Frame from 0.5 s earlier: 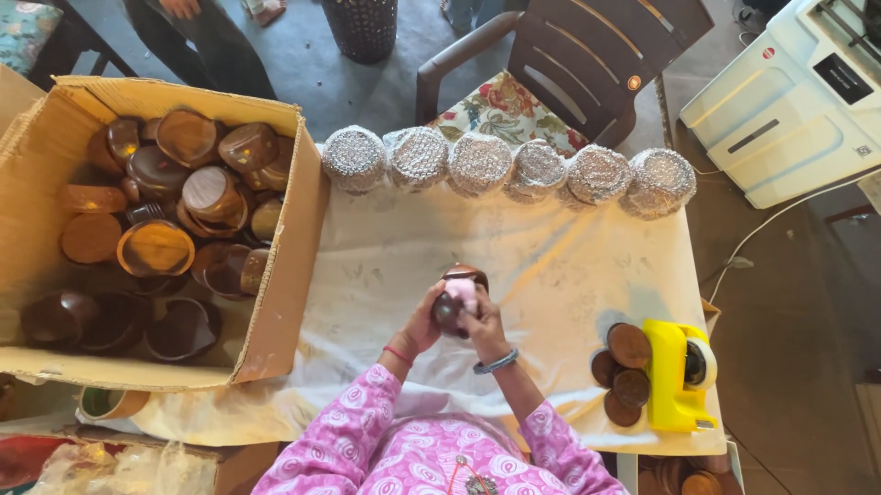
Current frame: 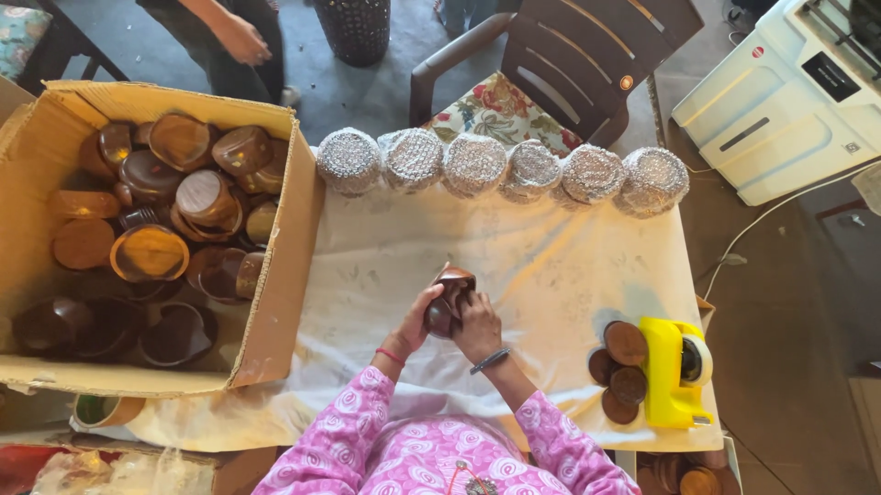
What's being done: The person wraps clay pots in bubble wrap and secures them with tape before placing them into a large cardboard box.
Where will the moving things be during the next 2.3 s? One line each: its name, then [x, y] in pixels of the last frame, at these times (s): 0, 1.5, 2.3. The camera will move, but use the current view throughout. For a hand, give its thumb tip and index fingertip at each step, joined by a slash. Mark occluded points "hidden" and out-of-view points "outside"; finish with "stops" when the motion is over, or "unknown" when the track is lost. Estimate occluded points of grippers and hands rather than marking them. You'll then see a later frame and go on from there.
pink cloth: hidden [473, 312] [492, 320]
left hand: [438, 284]/[456, 277] [448, 289]/[473, 294] [441, 287]/[465, 288]
right hand: [456, 315]/[455, 300] [470, 318]/[475, 295] [492, 315]/[491, 311]

